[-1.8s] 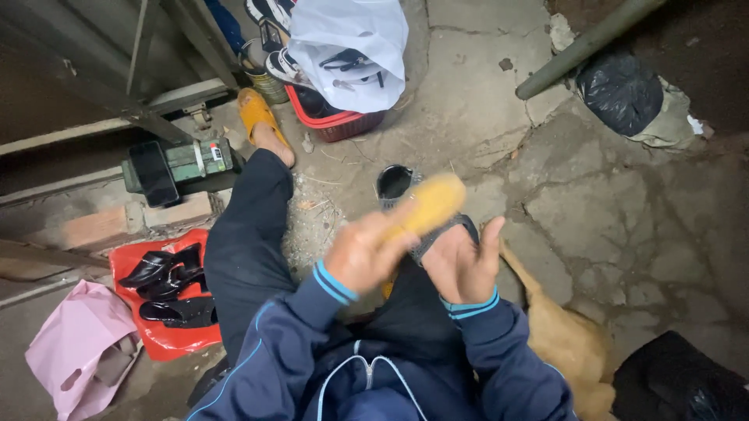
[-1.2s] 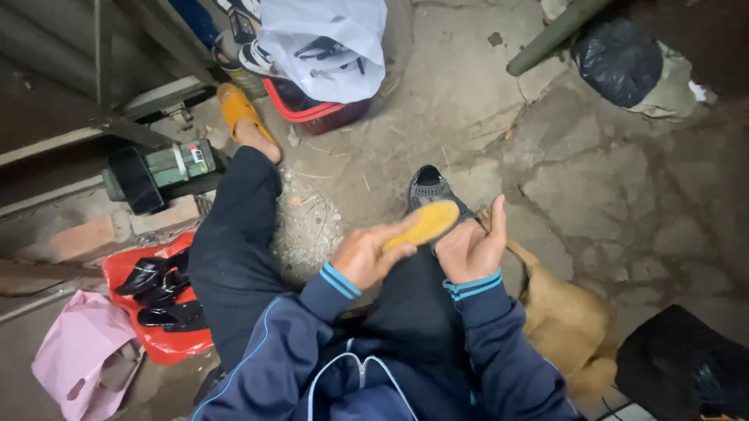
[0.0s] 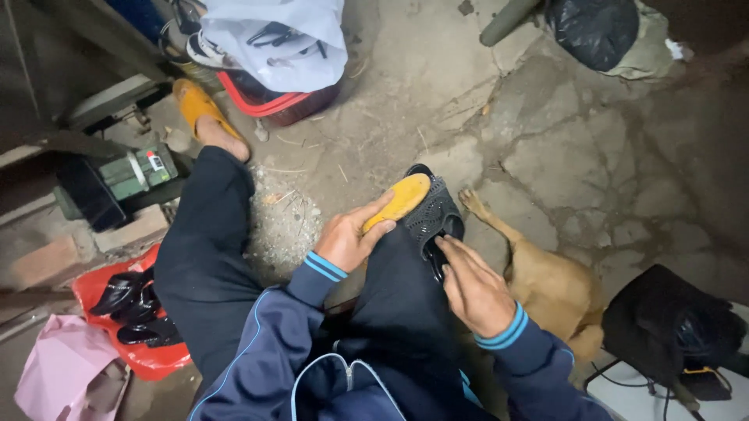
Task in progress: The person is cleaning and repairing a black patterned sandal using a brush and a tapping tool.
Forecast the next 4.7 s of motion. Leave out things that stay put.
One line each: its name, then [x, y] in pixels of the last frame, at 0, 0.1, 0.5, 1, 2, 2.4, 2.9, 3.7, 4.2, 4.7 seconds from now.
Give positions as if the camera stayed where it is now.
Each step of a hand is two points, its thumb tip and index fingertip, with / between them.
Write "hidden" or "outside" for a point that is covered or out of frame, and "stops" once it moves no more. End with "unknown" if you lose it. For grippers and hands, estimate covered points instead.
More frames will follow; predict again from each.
yellow wooden shoe brush: [397, 202] [396, 201] [388, 207] [411, 222] [409, 216] [433, 249] [399, 224] [331, 222] [317, 226] [310, 239]
black patterned heeled sandal: [434, 219] [436, 218] [429, 210] [434, 226] [441, 173] [468, 178] [425, 225] [352, 213] [345, 205] [344, 220]
left hand: [393, 225]/[393, 194] [392, 224]/[392, 192] [386, 232]/[381, 197] [402, 241]/[398, 208] [407, 263]/[402, 224] [417, 282]/[413, 244] [388, 256]/[380, 217] [370, 276]/[319, 213] [360, 265]/[303, 211] [343, 265]/[310, 222]
right hand: [447, 269]/[439, 238] [449, 266]/[436, 239] [431, 253]/[424, 233] [430, 258]/[428, 209] [479, 204]/[425, 182] [506, 238]/[486, 173] [432, 269]/[432, 212] [370, 271]/[368, 201] [319, 263]/[336, 197] [324, 278]/[337, 255]

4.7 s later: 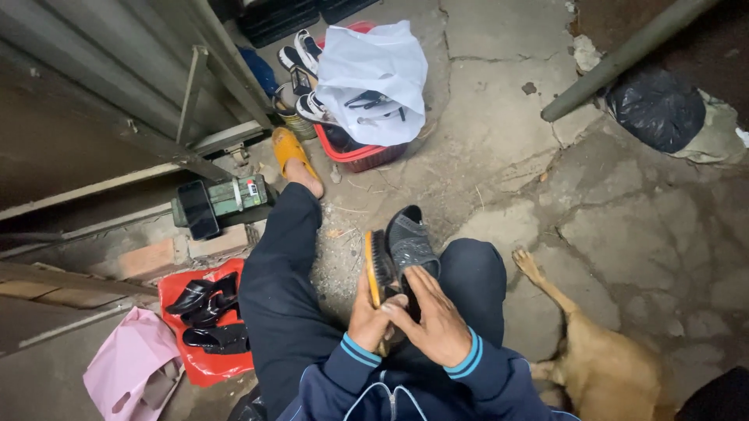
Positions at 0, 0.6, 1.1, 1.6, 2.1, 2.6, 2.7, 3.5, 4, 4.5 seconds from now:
yellow wooden shoe brush: [376, 269] [401, 298] [399, 291] [447, 299] [441, 299] [450, 280] [443, 269] [459, 293] [483, 222] [448, 277]
black patterned heeled sandal: [410, 255] [440, 269] [483, 245] [473, 254] [462, 260] [498, 231] [475, 242] [510, 233] [477, 243] [478, 252]
left hand: [404, 297]/[377, 254] [398, 305]/[413, 272] [394, 324]/[390, 288] [430, 330]/[437, 297] [436, 317]/[437, 289] [431, 308]/[435, 277] [433, 297]/[436, 268] [439, 325]/[443, 293] [452, 282]/[460, 268] [439, 310]/[447, 278]
right hand: [389, 302]/[401, 285] [493, 241]/[436, 222] [535, 223]/[488, 212] [506, 242]/[490, 222] [496, 249]/[476, 232] [543, 232]/[527, 210] [520, 237]/[523, 220] [560, 228]/[547, 201] [531, 235]/[473, 216] [540, 242]/[530, 227]

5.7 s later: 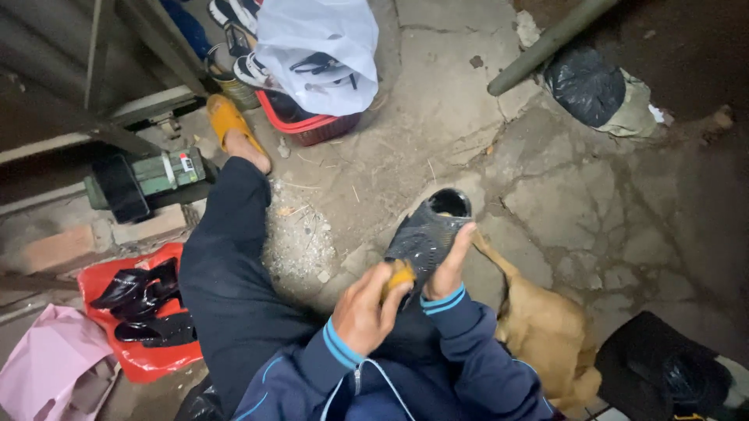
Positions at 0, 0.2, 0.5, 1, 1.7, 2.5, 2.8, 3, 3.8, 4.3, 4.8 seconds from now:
yellow wooden shoe brush: [401, 270] [414, 273] [407, 272] [413, 238] [388, 271] [327, 274] [385, 249] [395, 226] [367, 206] [407, 244] [385, 223]
black patterned heeled sandal: [425, 240] [451, 222] [447, 221] [418, 240] [464, 213] [460, 222] [427, 278] [440, 289] [439, 276] [439, 252] [423, 252]
left hand: [403, 289]/[399, 278] [401, 301]/[398, 288] [393, 301]/[391, 286] [393, 275]/[392, 261] [375, 297]/[372, 278] [319, 302]/[313, 283] [368, 275]/[362, 248] [381, 261]/[380, 238] [364, 233]/[356, 206] [389, 275]/[390, 252] [380, 267]/[384, 253]
right hand: [477, 225]/[431, 208] [497, 210]/[460, 203] [496, 212]/[455, 194] [462, 240]/[434, 211] [512, 205]/[484, 174] [503, 187]/[451, 190] [429, 218]/[406, 230] [432, 238]/[422, 249] [438, 236]/[411, 247] [443, 208]/[400, 228] [444, 199]/[400, 212]

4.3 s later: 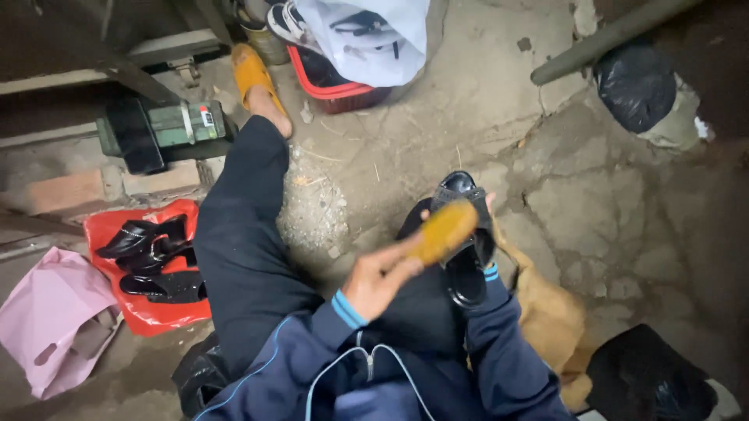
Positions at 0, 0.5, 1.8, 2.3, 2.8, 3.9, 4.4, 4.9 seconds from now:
yellow wooden shoe brush: [440, 234] [421, 208] [467, 231] [432, 213] [470, 240] [458, 231] [419, 196] [419, 188]
black patterned heeled sandal: [463, 241] [451, 241] [463, 204] [482, 225] [462, 222] [452, 222] [459, 236] [460, 236]
left hand: [417, 264]/[420, 239] [410, 255]/[415, 239] [436, 257]/[440, 239] [410, 237]/[408, 215] [441, 268]/[445, 245] [427, 252]/[420, 253] [406, 229]/[408, 209] [406, 221]/[407, 197]
right hand: [475, 196]/[424, 210] [484, 190]/[429, 195] [503, 232]/[509, 225] [499, 237]/[504, 243] [453, 262]/[470, 257] [458, 274]/[480, 265] [452, 273]/[476, 263] [457, 281]/[477, 272]

